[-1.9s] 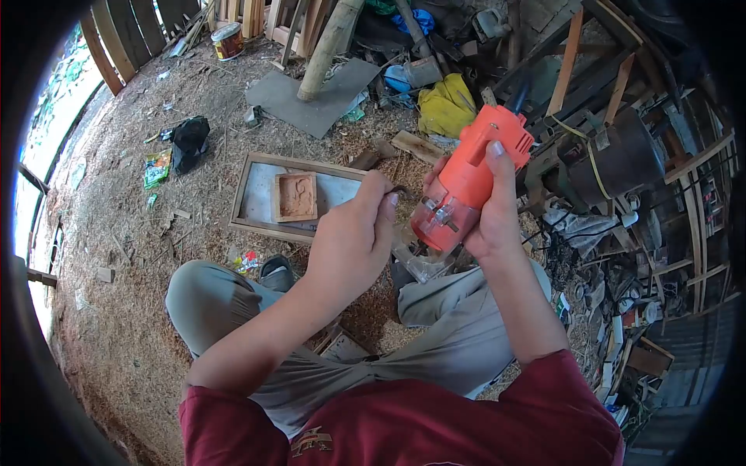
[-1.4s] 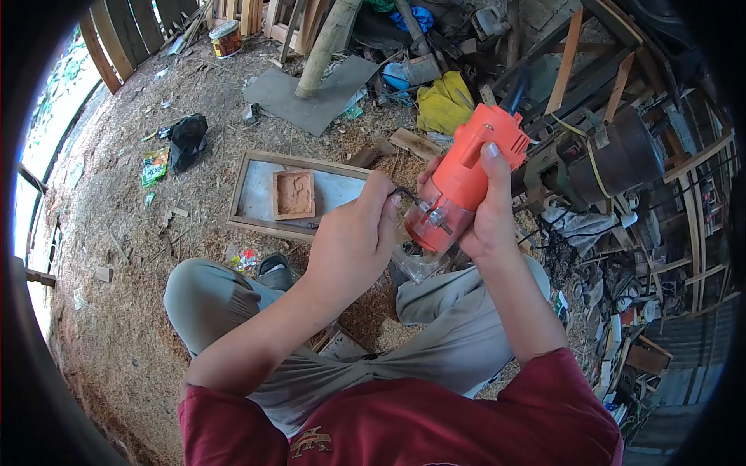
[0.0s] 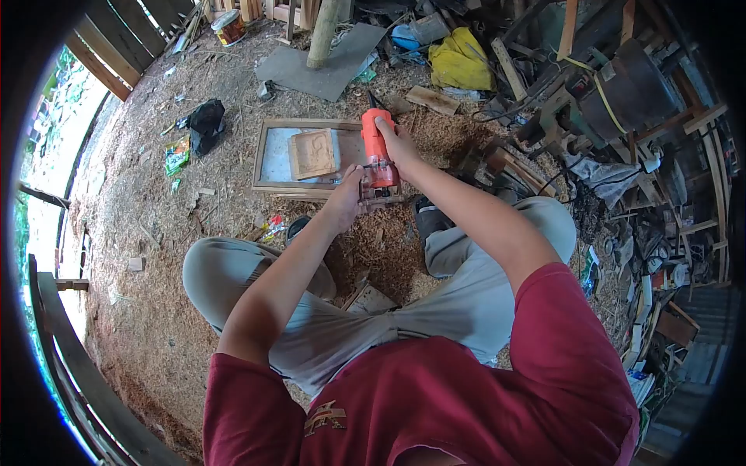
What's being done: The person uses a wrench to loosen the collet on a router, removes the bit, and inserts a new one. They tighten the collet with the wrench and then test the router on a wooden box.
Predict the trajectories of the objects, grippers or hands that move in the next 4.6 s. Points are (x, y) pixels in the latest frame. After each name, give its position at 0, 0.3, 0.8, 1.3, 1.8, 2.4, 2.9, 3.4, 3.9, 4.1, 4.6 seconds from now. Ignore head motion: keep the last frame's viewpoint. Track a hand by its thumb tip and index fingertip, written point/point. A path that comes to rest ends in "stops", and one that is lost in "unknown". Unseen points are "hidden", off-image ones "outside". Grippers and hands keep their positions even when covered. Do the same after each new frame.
orange trim router: (379, 151) (371, 153) (357, 146) (330, 134) (333, 146) (361, 112) (352, 113) (355, 127) (355, 129) (359, 128) (370, 131)
dark hex key: (362, 167) (357, 169) (342, 162) (312, 156) (317, 165) (341, 138) (338, 144) (343, 155) (346, 155) (351, 153) (362, 156)
silver wrench: hidden hidden hidden hidden hidden (438, 67) (407, 128) (407, 149) (395, 150) (398, 151) (399, 156)
left hand: (363, 167)/(373, 170) (368, 168)/(363, 173) (367, 177)/(346, 167) (341, 168)/(326, 159) (346, 175)/(329, 170) (378, 151)/(357, 144) (378, 153)/(353, 148) (380, 166)/(355, 162) (383, 165)/(357, 161) (386, 164)/(362, 160) (392, 170)/(372, 162)
right hand: (377, 116)/(371, 126) (369, 126)/(365, 138) (359, 114)/(356, 128) (366, 163)/(367, 161) (371, 179)/(371, 169) (433, 65)/(429, 73) (415, 136)/(403, 141) (408, 151)/(403, 141) (405, 162)/(402, 145) (408, 162)/(405, 144) (409, 167)/(406, 151)

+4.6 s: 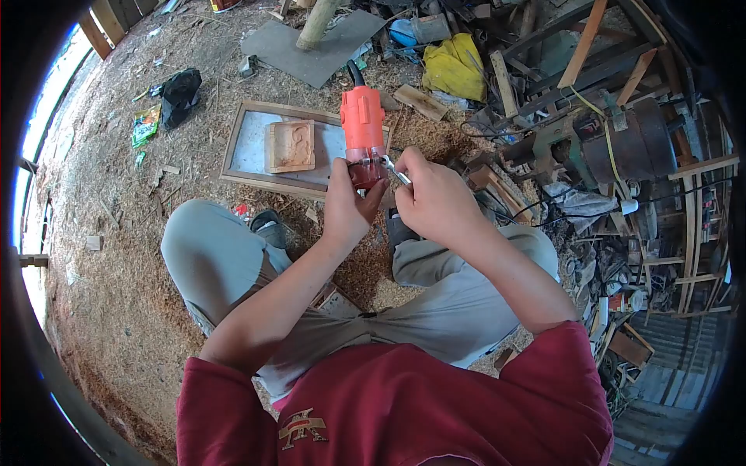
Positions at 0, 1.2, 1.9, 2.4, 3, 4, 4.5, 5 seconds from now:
orange trim router: (364, 135) (376, 136) (364, 141) (374, 147) (376, 151) (361, 150) (359, 150) (371, 155)
dark hex key: (351, 162) hidden hidden hidden (356, 183) (346, 177) hidden hidden
silver wrench: (397, 172) (386, 202) (385, 200) (408, 153) (403, 153) (402, 197) (398, 197) (409, 158)
left hand: (381, 182)/(360, 169) (386, 194)/(367, 175) (378, 200)/(355, 177) (379, 205)/(354, 184) (384, 209)/(359, 187) (383, 201)/(351, 186) (379, 203)/(349, 187) (383, 211)/(353, 192)
right hand: (406, 187)/(406, 168) (387, 224)/(389, 197) (371, 205)/(380, 193) (396, 153)/(397, 171) (402, 129)/(401, 161) (383, 204)/(390, 190) (378, 197)/(385, 191) (390, 165)/(396, 173)

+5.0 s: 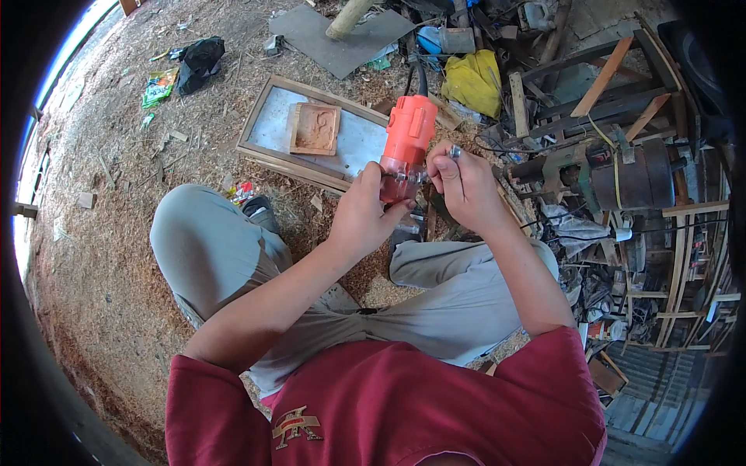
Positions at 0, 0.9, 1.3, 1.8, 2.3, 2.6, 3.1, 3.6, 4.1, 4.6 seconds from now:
orange trim router: (406, 148) (386, 153) (364, 162) (341, 174) (373, 165) (405, 170) (436, 161) (433, 154) (437, 162) (434, 171)
dark hex key: hidden (368, 172) (346, 182) (348, 185) (351, 188) (382, 190) (385, 178) (389, 166) (391, 175) (384, 175)
silver wrench: (449, 156) (503, 126) (362, 100) (276, 110) (275, 122) stops
left hand: (409, 204)/(382, 181) (398, 197)/(372, 184) (372, 207)/(348, 190) (356, 212)/(331, 200) (376, 216)/(356, 197) (389, 199)/(379, 197) (361, 155)/(366, 166) (409, 181)/(394, 175) (423, 213)/(400, 180) (403, 220)/(386, 183)
right hand: (434, 159)/(434, 168) (524, 112)/(502, 128) (360, 105)/(349, 104) (292, 131)/(277, 113) (381, 151)/(381, 159) (400, 145)/(396, 146) (449, 138)/(440, 139) (439, 135)/(433, 131) (451, 139)/(448, 124) (453, 165)/(473, 119)

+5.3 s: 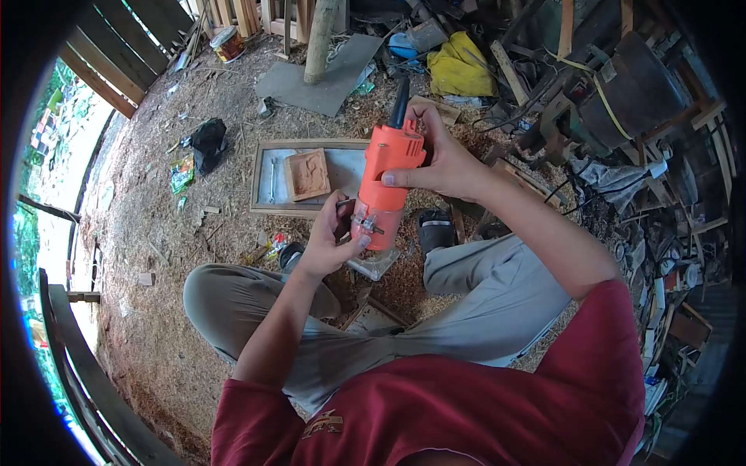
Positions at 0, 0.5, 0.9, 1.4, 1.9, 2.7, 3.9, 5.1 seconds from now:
orange trim router: (386, 189) (385, 191) (385, 184) (385, 151) (364, 150) (400, 165) (428, 126) (484, 130)
dark hex key: (345, 203) (343, 202) (340, 201) (322, 193) (303, 186) (259, 174) (268, 173) (268, 173)
small carved wooden box: (307, 175) (307, 175) (307, 175) (307, 175) (307, 175) (307, 175) (307, 175) (355, 182)
left hand: (366, 237)/(355, 200) (366, 238)/(354, 203) (370, 234)/(354, 200) (317, 188)/(338, 184) (309, 188)/(327, 190) (262, 182)/(262, 172) (312, 195)/(281, 190) (369, 208)/(332, 166)
right hand: (387, 180)/(406, 124) (388, 185)/(405, 130) (376, 179)/(378, 146) (374, 130)/(387, 107) (352, 134)/(362, 105) (402, 147)/(398, 146) (402, 140)/(402, 114) (472, 137)/(478, 104)

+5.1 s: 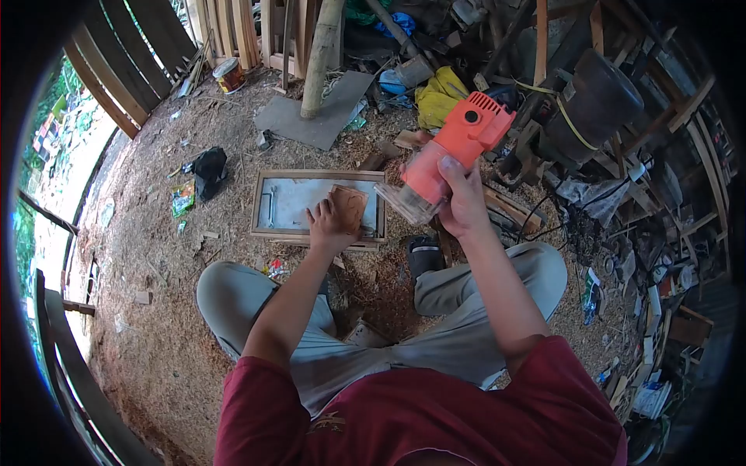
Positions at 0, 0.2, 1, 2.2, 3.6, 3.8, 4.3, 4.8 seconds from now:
orange trim router: (452, 154) (455, 158) (466, 156) (417, 75) (378, 124) (374, 128) (392, 138) (395, 143)
small carved wooden box: (347, 209) (346, 209) (357, 193) (354, 175) stops
wood-framed stool with white top: (319, 206) (319, 206) (324, 200) (322, 191) (323, 197) stops
left hand: (360, 233)/(327, 194) (360, 234)/(326, 192) (344, 225)/(347, 189) (345, 219)/(339, 175) (353, 202)/(330, 174) (351, 199)/(329, 173) (343, 195)/(330, 173) (339, 190)/(328, 173)
right hand: (441, 160)/(448, 133) (441, 163)/(442, 136) (457, 149)/(461, 131) (394, 69)/(403, 56) (371, 125)/(369, 123) (371, 124)/(363, 125) (390, 131)/(388, 132) (395, 130)/(390, 132)

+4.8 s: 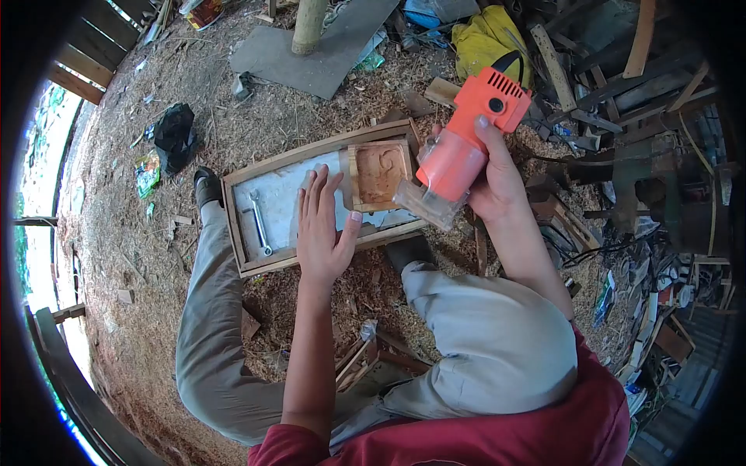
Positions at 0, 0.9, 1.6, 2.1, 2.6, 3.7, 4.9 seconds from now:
orange trim router: (469, 140) (475, 154) (468, 124) (448, 108) (443, 112) (442, 122) (419, 122)
right hand: (475, 120)/(457, 112) (505, 130)/(466, 120) (438, 167)/(453, 111) (413, 133)/(447, 79) (416, 157)/(426, 95) (423, 139)/(426, 93) (418, 123)/(416, 85)

